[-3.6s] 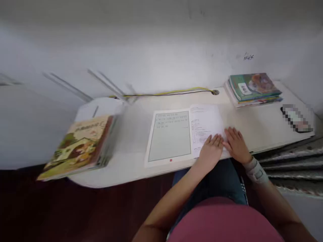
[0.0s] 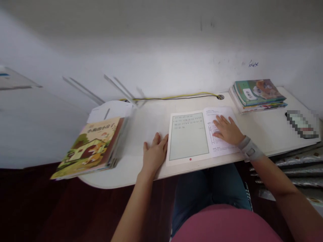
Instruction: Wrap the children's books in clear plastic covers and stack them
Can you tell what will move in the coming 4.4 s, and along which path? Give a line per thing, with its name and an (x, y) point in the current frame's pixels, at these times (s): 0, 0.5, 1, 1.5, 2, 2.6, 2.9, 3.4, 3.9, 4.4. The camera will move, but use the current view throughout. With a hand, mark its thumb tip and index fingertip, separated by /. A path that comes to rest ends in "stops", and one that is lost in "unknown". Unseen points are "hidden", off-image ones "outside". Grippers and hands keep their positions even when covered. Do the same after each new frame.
orange Chinese workbook: (205, 135) (207, 134) (206, 132) (216, 129) (227, 130) (226, 130) (226, 130) (223, 130) (217, 129) (217, 129)
clear plastic book cover: (201, 137) (203, 136) (201, 134) (193, 118) (190, 133) (200, 134) (200, 134) (189, 132) (185, 134) (184, 133)
left hand: (167, 142)/(167, 135) (167, 143)/(167, 135) (161, 142)/(152, 141) (190, 106)/(186, 111) (159, 133)/(156, 138) (217, 148)/(208, 135) (216, 147)/(208, 135) (194, 142)/(189, 128) (184, 137)/(178, 125) (189, 141)/(185, 129)
right hand: (214, 133)/(214, 122) (212, 128)/(214, 117) (200, 159)/(198, 144) (235, 115)/(218, 114) (238, 130)/(234, 124) (243, 126)/(240, 123) (244, 126)/(239, 123) (202, 140)/(198, 132) (193, 142)/(190, 133) (193, 112)/(195, 101)

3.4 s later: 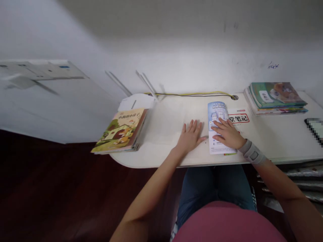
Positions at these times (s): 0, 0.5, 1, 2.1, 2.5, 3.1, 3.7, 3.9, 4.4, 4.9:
orange Chinese workbook: (235, 129) (229, 128) (229, 128) (230, 132) (228, 133) (227, 132) (224, 133) (226, 132) (225, 133) (223, 133)
clear plastic book cover: (202, 128) (197, 129) (197, 129) (195, 132) (194, 134) (195, 132) (194, 134) (195, 134) (195, 136) (198, 135)
left hand: (206, 138)/(202, 124) (197, 132)/(192, 120) (201, 136)/(198, 125) unknown
right hand: (214, 137)/(210, 129) (204, 138)/(203, 129) (207, 110)/(209, 100) (207, 114)/(210, 109) (205, 113)/(207, 109) (211, 136)/(215, 119) (210, 136)/(212, 121) (213, 133)/(215, 119) (212, 129)/(215, 117) (207, 134)/(210, 120)

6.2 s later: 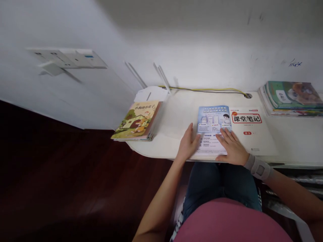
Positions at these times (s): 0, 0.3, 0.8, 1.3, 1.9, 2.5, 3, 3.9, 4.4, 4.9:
orange Chinese workbook: (232, 132) (232, 133) (231, 132) (251, 132) (246, 135) (245, 137) (236, 131) (234, 131) (235, 131) (233, 129)
clear plastic book cover: (209, 134) (209, 134) (209, 132) (251, 132) (247, 133) (246, 135) (236, 130) (234, 131) (235, 131) (233, 129)
left hand: (199, 135)/(192, 124) (190, 135)/(183, 125) (188, 132)/(187, 138) (250, 141)/(245, 123) (231, 112)/(225, 115) (232, 108)/(231, 107) (221, 109)/(221, 107) (226, 118)/(223, 111) (212, 113)/(209, 106) (220, 109)/(216, 108)
right hand: (215, 160)/(216, 137) (217, 156)/(215, 138) (212, 156)/(216, 134) (258, 151)/(255, 137) (277, 119)/(272, 119) (273, 127)/(269, 125) (253, 114)/(250, 112) (234, 124)/(235, 114) (242, 118)/(241, 115) (245, 116)/(244, 112)

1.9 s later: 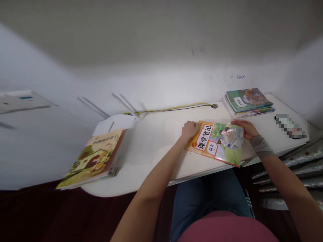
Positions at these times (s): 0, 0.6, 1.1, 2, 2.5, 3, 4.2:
orange Chinese workbook: (218, 143) (220, 144) (211, 141) (208, 141) stops
clear plastic book cover: (218, 140) (220, 142) (211, 139) (208, 141) stops
left hand: (201, 124)/(198, 128) (202, 120)/(202, 119) (191, 124)/(192, 122) (198, 130)/(194, 124) (183, 129)/(179, 123) (188, 124)/(186, 124) (205, 126)/(202, 126)
right hand: (237, 122)/(235, 122) (240, 129)/(237, 128) (222, 121)/(220, 120) (206, 134)/(207, 125) (213, 127)/(212, 124) (214, 125)/(214, 121) (219, 119)/(224, 125)

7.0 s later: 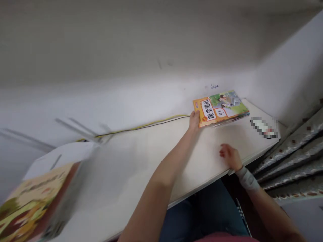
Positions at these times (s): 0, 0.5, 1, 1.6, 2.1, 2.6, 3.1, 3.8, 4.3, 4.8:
clear plastic book cover: hidden hidden hidden (115, 169) (114, 171) (156, 159) (179, 157) (170, 166) stops
yellow storybook with house picture: (33, 205) (33, 205) (33, 205) (33, 205) (33, 205) (33, 205) (33, 205) (24, 216) outside (188, 160)
left hand: (199, 109)/(200, 111) (210, 107)/(208, 106) (204, 114)/(204, 107) (125, 185)/(117, 180) (113, 185)/(119, 184) (123, 187)/(127, 170) (151, 182)/(156, 174) (50, 224)/(41, 217) outside (165, 171)/(170, 165)
right hand: (225, 146)/(221, 146) (218, 150)/(216, 153) (220, 149)/(218, 152) (220, 155)/(219, 152) (203, 167)/(202, 159) (213, 158)/(207, 150) (211, 165)/(208, 158) (200, 168)/(199, 158) (198, 168)/(195, 160) (205, 166)/(200, 161)

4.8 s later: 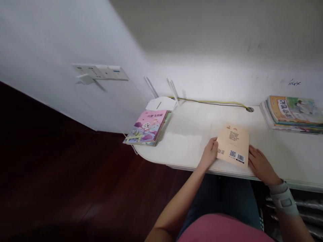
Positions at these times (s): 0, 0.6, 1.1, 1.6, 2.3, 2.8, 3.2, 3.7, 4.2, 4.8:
clear plastic book cover: (222, 143) (219, 143) (222, 142) (232, 141) (228, 142) (227, 143) (228, 145) (229, 145) (230, 143) (232, 145)
yellow storybook with house picture: (233, 144) (227, 144) (221, 142) (214, 139) (223, 141) (220, 142) (220, 146) (226, 145) stops
left hand: (218, 142)/(220, 140) (213, 146)/(209, 135) (204, 146)/(203, 139) (196, 145)/(199, 142) (242, 156)/(249, 149) (237, 157)/(243, 150) (242, 162)/(248, 154) (247, 163)/(253, 155) (209, 145)/(205, 136) (209, 147)/(204, 137)
right hand: (248, 158)/(243, 151) (248, 159)/(244, 150) (245, 152)/(238, 146) (235, 148)/(231, 141) (249, 166)/(252, 160) (249, 166)/(252, 152) (249, 166)/(253, 150) (248, 167)/(253, 150) (234, 164)/(238, 148) (226, 165)/(228, 147)

